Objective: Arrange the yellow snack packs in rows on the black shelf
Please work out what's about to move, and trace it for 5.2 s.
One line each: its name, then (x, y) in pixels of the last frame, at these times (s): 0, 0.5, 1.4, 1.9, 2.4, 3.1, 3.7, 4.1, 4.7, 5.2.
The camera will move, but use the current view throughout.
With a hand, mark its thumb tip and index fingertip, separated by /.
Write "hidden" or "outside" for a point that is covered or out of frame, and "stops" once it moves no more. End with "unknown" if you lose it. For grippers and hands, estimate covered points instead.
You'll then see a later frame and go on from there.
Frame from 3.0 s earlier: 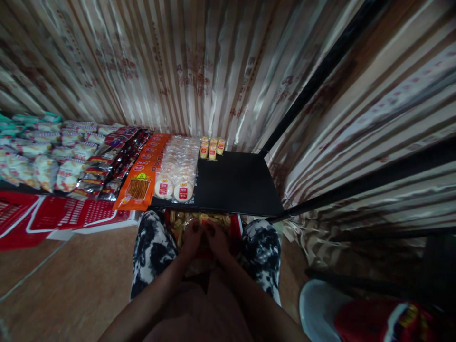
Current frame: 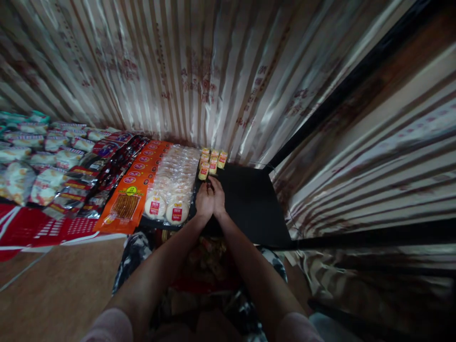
yellow snack pack: hidden hidden hidden (209, 253) (211, 243) (225, 207) (219, 177) (215, 169) stops
left hand: (209, 188)/(208, 183) (201, 250)/(208, 246) (194, 272)/(199, 262) (197, 271)/(203, 264) (203, 240)/(215, 234) (217, 179)/(217, 170) (210, 174)/(213, 168) (212, 178)/(216, 173) (211, 213)/(220, 211) unknown
right hand: (211, 188)/(207, 177) (210, 245)/(204, 241) (208, 263)/(208, 258) (218, 259)/(223, 244) (217, 250)/(213, 240) (227, 207)/(225, 205) (221, 176)/(225, 177) (217, 171)/(219, 173) (227, 202)/(226, 198) (218, 251)/(217, 242)

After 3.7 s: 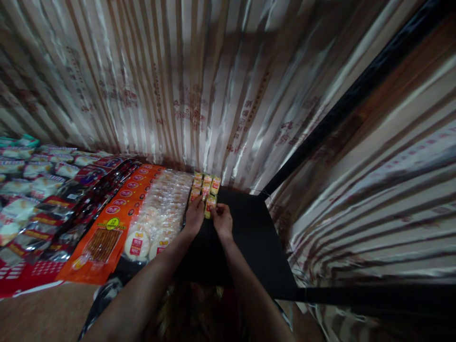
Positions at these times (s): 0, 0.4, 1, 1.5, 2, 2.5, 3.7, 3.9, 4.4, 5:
yellow snack pack: (210, 206) (206, 197) (204, 200) stops
yellow snack pack: hidden hidden hidden hidden hidden hidden (199, 224) (194, 214) (192, 205) (191, 206)
left hand: (201, 203)/(205, 196) (202, 208)/(207, 202) (200, 254)/(211, 251) unknown
right hand: (212, 206)/(217, 206) (208, 200)/(210, 201) (218, 240)/(217, 233) (209, 302)/(208, 287) (205, 301)/(202, 292) (201, 318)/(195, 309) (200, 234)/(201, 230) (197, 221)/(199, 216) (195, 214)/(195, 214) (197, 218)/(193, 217)

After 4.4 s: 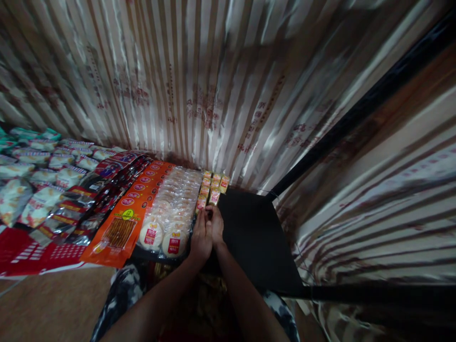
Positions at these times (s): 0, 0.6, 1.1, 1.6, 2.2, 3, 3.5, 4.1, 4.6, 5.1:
yellow snack pack: hidden hidden hidden hidden hidden (195, 277) (208, 238) (199, 213) stops
left hand: (207, 223)/(204, 211) (208, 224)/(206, 213) (211, 306)/(214, 284) (170, 302)/(176, 292) (176, 293)/(179, 281) (192, 275)/(194, 265) (203, 263)/(206, 248) (202, 239)/(201, 222) (203, 239)/(203, 225) (196, 303)/(206, 298)
right hand: (206, 211)/(205, 210) (207, 214)/(202, 213) (212, 288)/(202, 277) (183, 306)/(176, 291) (188, 301)/(184, 285) (200, 295)/(199, 277) (210, 243)/(211, 236) (202, 218)/(204, 216) (204, 222)/(205, 215) (207, 287)/(202, 285)

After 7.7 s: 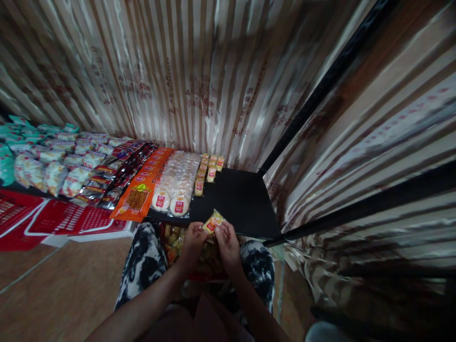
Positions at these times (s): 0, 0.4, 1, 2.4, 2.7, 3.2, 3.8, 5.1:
yellow snack pack: (213, 223) (216, 206) (214, 184) (210, 177) stops
left hand: (208, 231)/(203, 226) (207, 219)/(208, 213) (211, 208)/(213, 193) (210, 203)/(210, 188) (208, 209)/(214, 200) (193, 255)/(200, 257) (192, 260)/(200, 258) (200, 236)/(205, 229)
right hand: (219, 228)/(220, 222) (217, 210)/(221, 202) (214, 187)/(219, 182) (210, 180)/(213, 176) (218, 192)/(219, 188) (208, 251)/(205, 244) (208, 248)/(209, 249) (210, 229)/(209, 224)

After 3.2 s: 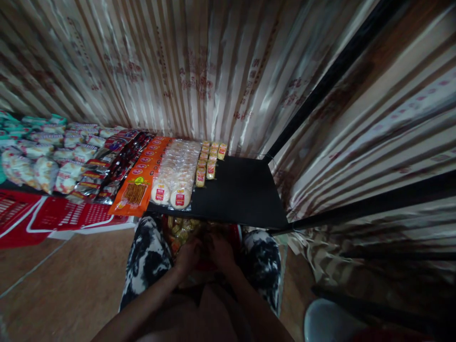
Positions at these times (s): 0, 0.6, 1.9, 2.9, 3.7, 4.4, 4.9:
yellow snack pack: hidden hidden (206, 220) (215, 182) (211, 178) stops
left hand: (196, 247)/(203, 248) (196, 252)/(203, 250) (203, 231)/(208, 222) (211, 208)/(215, 194) (211, 200)/(213, 189) (206, 236)/(211, 231) (189, 235)/(194, 229)
right hand: (212, 242)/(208, 235) (212, 240)/(212, 240) (213, 222)/(212, 216) (218, 186)/(218, 183) (213, 181)/(215, 181) (212, 217)/(209, 216) (210, 224)/(211, 224)

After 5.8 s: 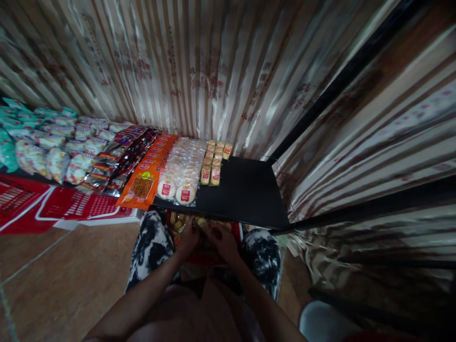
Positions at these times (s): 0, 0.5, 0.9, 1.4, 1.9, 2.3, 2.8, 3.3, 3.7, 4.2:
yellow snack pack: (202, 224) (206, 229) (209, 225) (214, 219) (212, 216) (215, 214) (209, 188) (205, 183) stops
left hand: (195, 230)/(196, 216) (199, 231)/(202, 222) (202, 230)/(204, 229) (207, 222)/(204, 218) (205, 219)/(206, 207) (210, 213)/(213, 199) (211, 209)/(213, 196) (209, 202)/(208, 191) (209, 201)/(213, 198) (194, 248)/(198, 242)
right hand: (211, 233)/(210, 227) (214, 232)/(214, 229) (219, 219)/(218, 229) (221, 220)/(219, 220) (224, 223)/(228, 213) (219, 222)/(217, 214) (212, 194)/(213, 191) (210, 189)/(209, 190) (215, 193)/(211, 189) (206, 238)/(201, 240)

